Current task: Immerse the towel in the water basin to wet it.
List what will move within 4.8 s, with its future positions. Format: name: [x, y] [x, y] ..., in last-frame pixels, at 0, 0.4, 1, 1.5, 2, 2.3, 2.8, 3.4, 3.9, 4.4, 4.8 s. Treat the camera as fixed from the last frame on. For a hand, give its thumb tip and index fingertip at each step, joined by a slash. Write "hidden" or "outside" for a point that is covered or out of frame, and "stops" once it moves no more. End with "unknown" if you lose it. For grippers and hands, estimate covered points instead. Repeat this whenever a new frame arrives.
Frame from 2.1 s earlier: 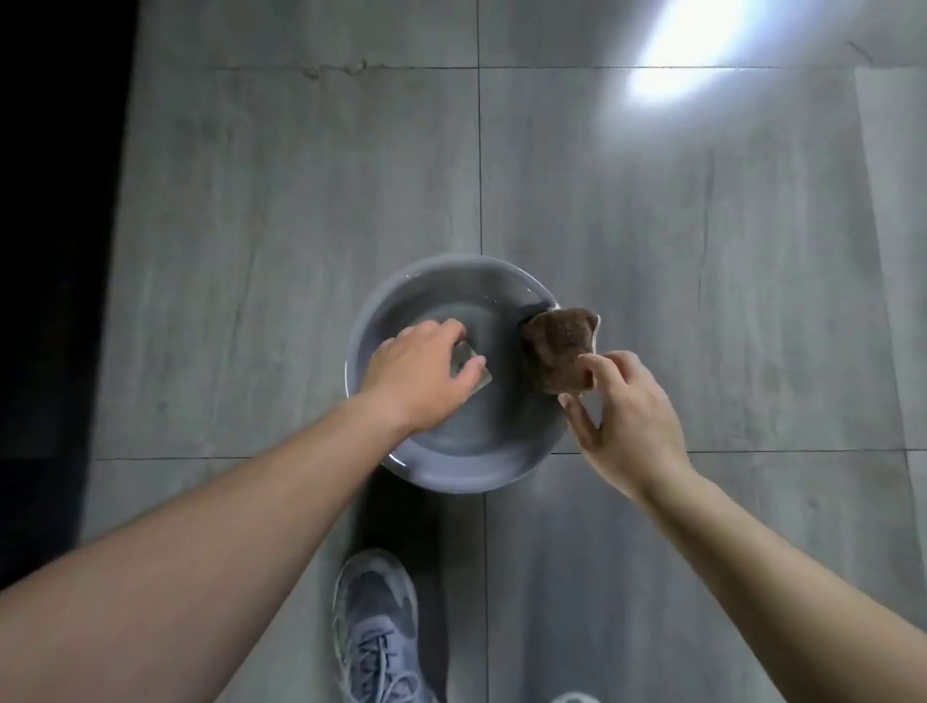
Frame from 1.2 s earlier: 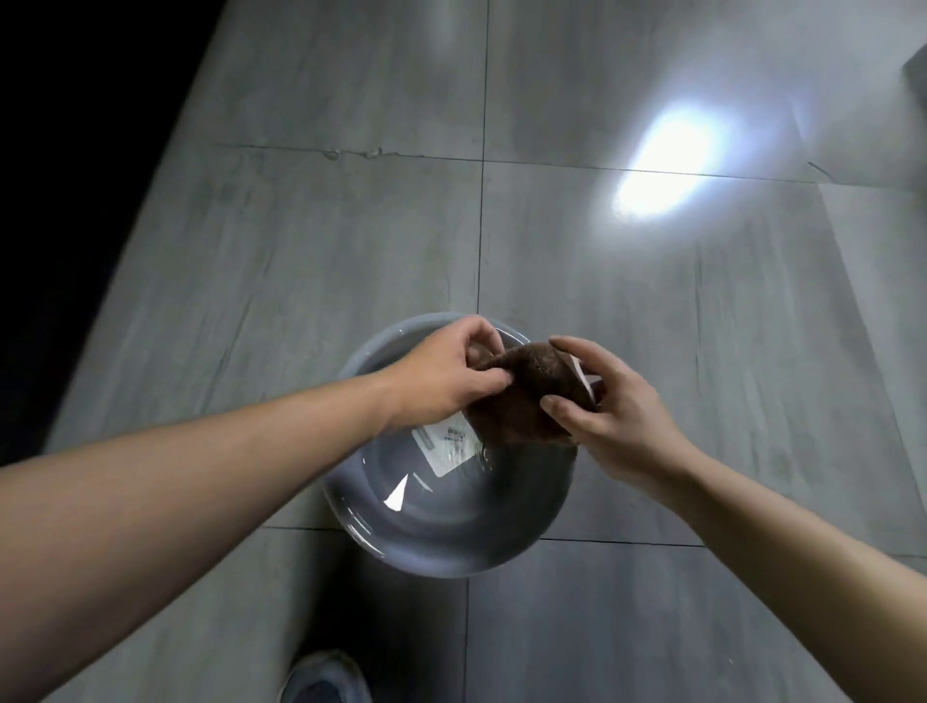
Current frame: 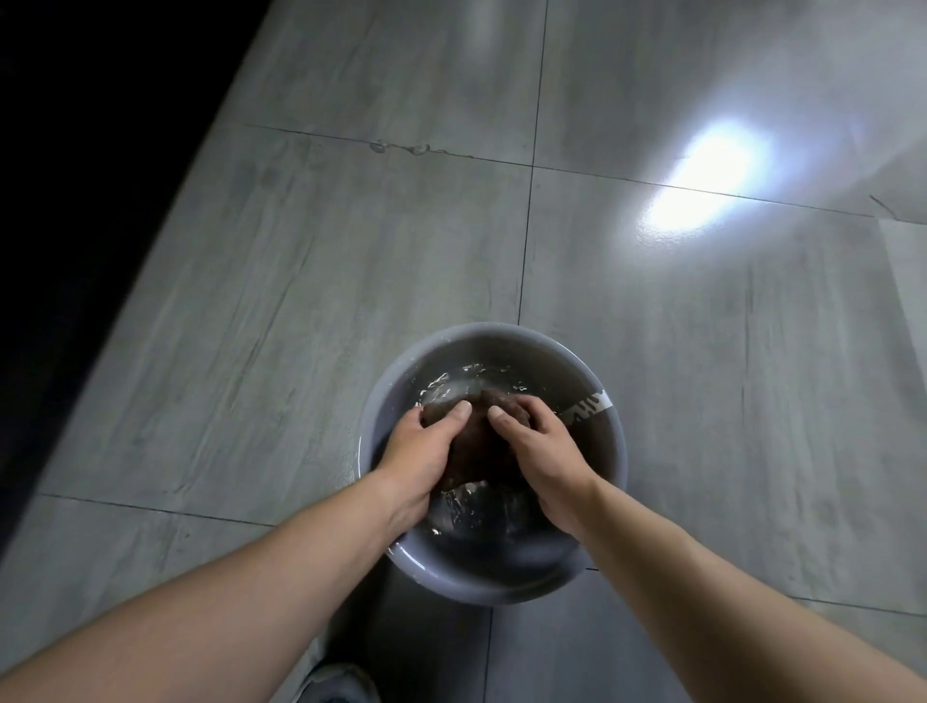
brown towel: [478, 435] [478, 443] [485, 442] [480, 439] [473, 446] [477, 413] [479, 435] [474, 401] [462, 420] [426, 474] outside
left hand: [472, 407]/[469, 410] [466, 388]/[464, 409] [472, 395]/[471, 406] [476, 381]/[484, 416] [473, 376]/[487, 416] [477, 385]/[468, 370] [469, 378]/[487, 409] [474, 386]/[460, 390] [456, 391]/[454, 373] [381, 426]/[374, 428] outside
right hand: [488, 410]/[491, 403] [483, 396]/[468, 414] [488, 395]/[486, 405] [490, 386]/[475, 415] [474, 395]/[467, 410] [491, 384]/[480, 375] [489, 391]/[486, 423] [478, 393]/[493, 370] [464, 400]/[461, 406] [435, 422]/[438, 415] outside

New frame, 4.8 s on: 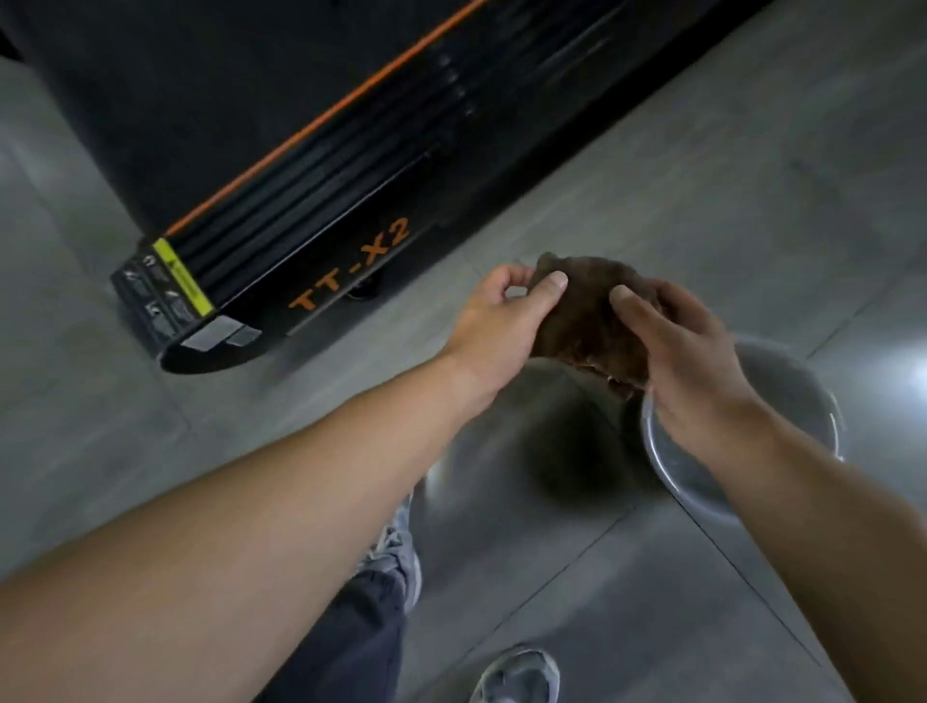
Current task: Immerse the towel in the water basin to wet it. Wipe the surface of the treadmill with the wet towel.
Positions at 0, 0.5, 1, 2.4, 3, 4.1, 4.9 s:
brown towel: [594, 319] [192, 117] [127, 49] [51, 23] outside [16, 34] [29, 10]
left hand: [563, 275]/[552, 289] [153, 90]/[170, 113] [90, 31]/[108, 52] [7, 30]/[10, 13] [11, 34]/outside [45, 70]/[29, 71] [50, 62]/[12, 42]
right hand: [615, 286]/[610, 286] [185, 73]/[200, 68] [112, 9]/outside [41, 37]/[40, 26] outside outside/[5, 40] [18, 10]/[14, 5]

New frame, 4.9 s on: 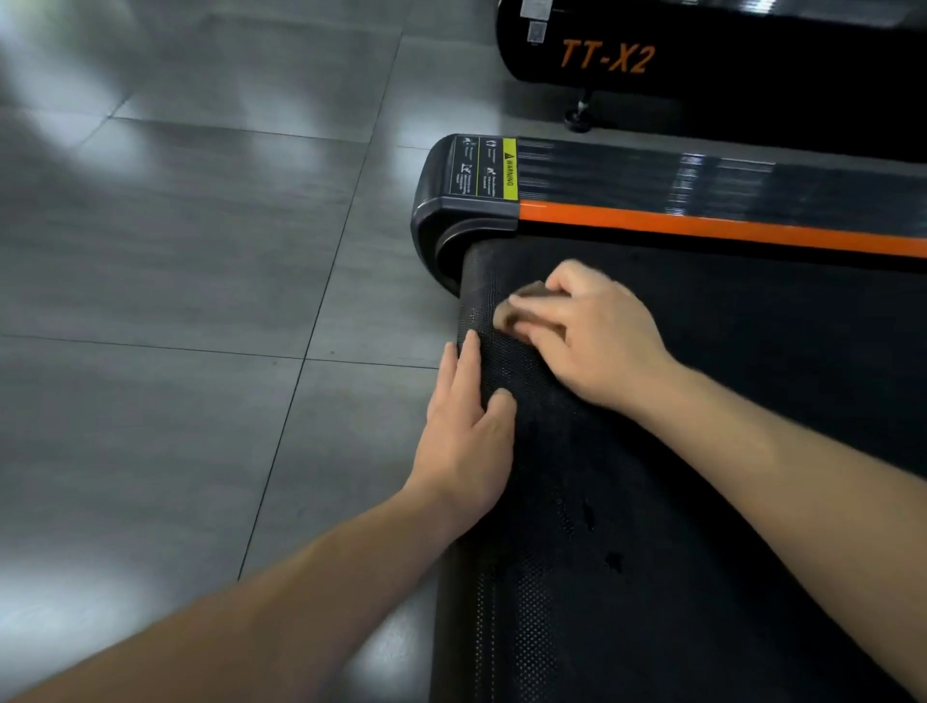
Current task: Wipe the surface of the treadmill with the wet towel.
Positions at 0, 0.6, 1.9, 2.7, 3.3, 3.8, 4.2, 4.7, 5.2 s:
brown towel: [527, 313] [515, 250] [577, 259] [534, 359] [499, 377] [532, 479] [570, 491] [592, 701] outside
left hand: [497, 386]/[471, 322] [495, 386]/[467, 324] [496, 384]/[468, 324] [493, 465]/[455, 396] [503, 566]/[455, 470] [488, 593]/[445, 482] [489, 612]/[444, 500] [482, 654]/[447, 525] [447, 702]/[444, 581]
right hand: [520, 313]/[512, 290] [504, 237]/[508, 242] [565, 255]/[576, 253] [512, 360]/[503, 338] [474, 385]/[475, 359] [511, 501]/[504, 459] [554, 511]/[550, 473] outside/[555, 655] outside

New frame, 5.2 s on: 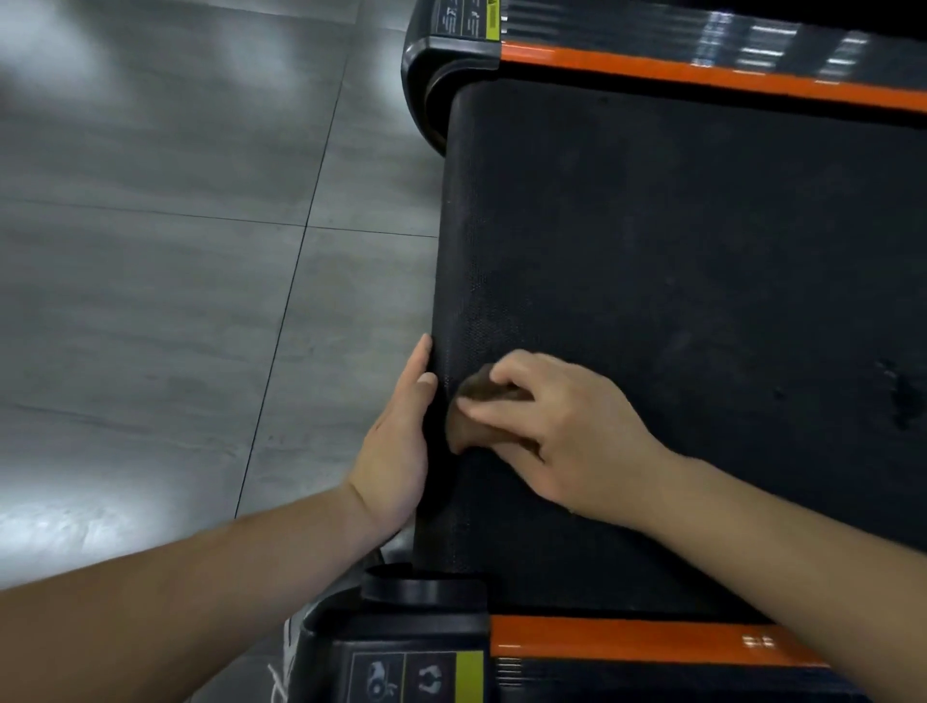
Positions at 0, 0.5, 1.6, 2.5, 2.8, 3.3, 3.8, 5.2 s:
brown towel: [484, 410] [476, 442] [522, 533] [642, 377] [650, 293] [626, 182] [606, 137] [622, 152]
left hand: [437, 375]/[435, 336] [434, 376]/[440, 341] [452, 379]/[447, 327] [531, 334]/[522, 265] [550, 290]/[544, 229] [553, 241]/[541, 185] [566, 209]/[548, 159] [589, 217]/[556, 162]
right hand: [480, 439]/[459, 407] [475, 462]/[456, 436] [523, 552]/[493, 541] [626, 394]/[624, 371] [630, 301]/[622, 296] [625, 173]/[623, 165] [602, 125]/[602, 127] [598, 152]/[601, 149]

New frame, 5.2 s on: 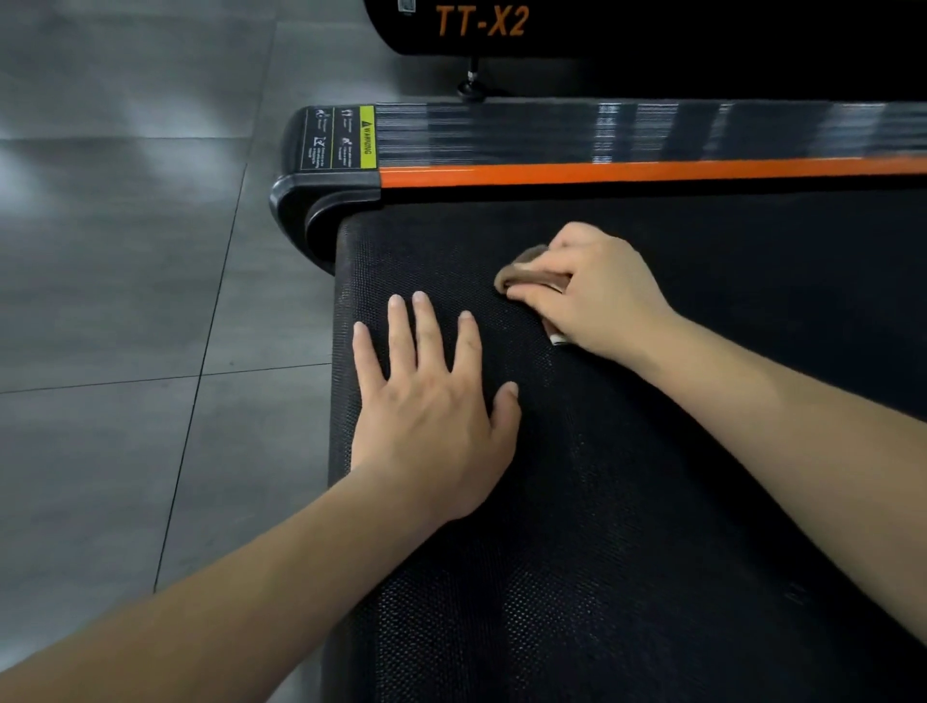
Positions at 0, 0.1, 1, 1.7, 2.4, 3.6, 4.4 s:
brown towel: [536, 280] [544, 249] [598, 317] [617, 500] [679, 503] outside outside
left hand: [507, 381]/[459, 306] [508, 381]/[460, 306] [498, 395]/[472, 323] [540, 522]/[502, 416] [532, 513]/[506, 421] [568, 657]/[537, 532] [608, 573]/[576, 471]
right hand: [507, 285]/[511, 276] [520, 245]/[526, 248] [579, 317]/[577, 304] [599, 521]/[581, 475] [655, 511]/[644, 477] outside outside

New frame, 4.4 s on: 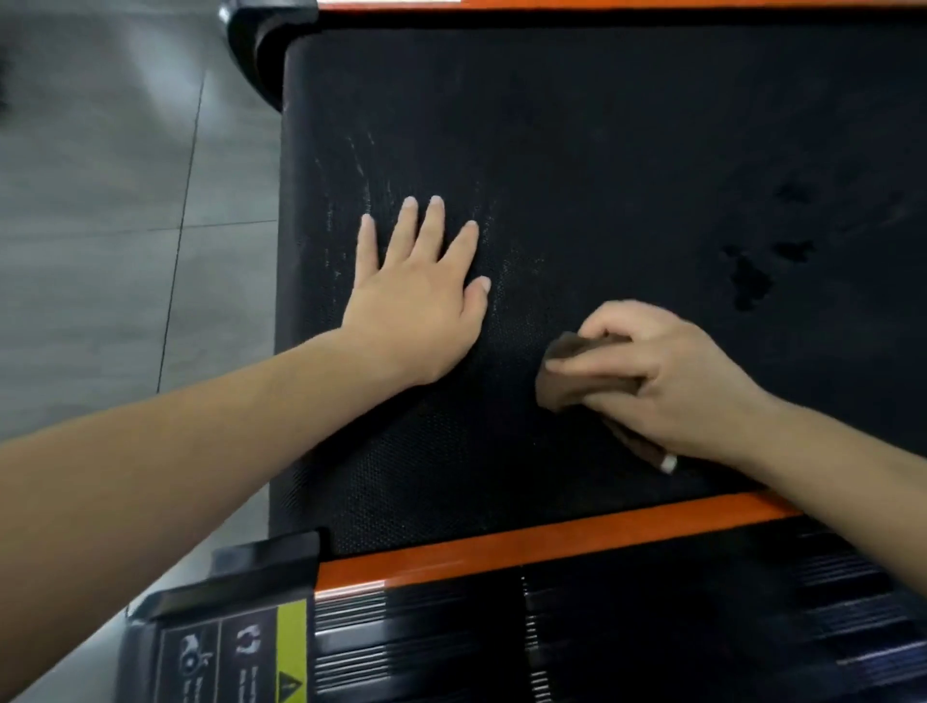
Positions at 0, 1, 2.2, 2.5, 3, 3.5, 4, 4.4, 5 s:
brown towel: [585, 377] [613, 177] [564, 110] [535, 122] [546, 50] [533, 23] [505, 24] [555, 35] [580, 89]
left hand: [480, 276]/[467, 219] [490, 219]/[477, 168] [494, 178]/[471, 128] [497, 175]/[471, 129] [497, 154]/[473, 108] stops
right hand: [566, 393]/[547, 370] [595, 166]/[585, 157] [546, 105]/[542, 102] [520, 121]/[510, 115] [532, 48]/[532, 54] [522, 18]/[534, 32] [498, 18]/[504, 37] [547, 33]/[549, 49] [564, 84]/[562, 90]

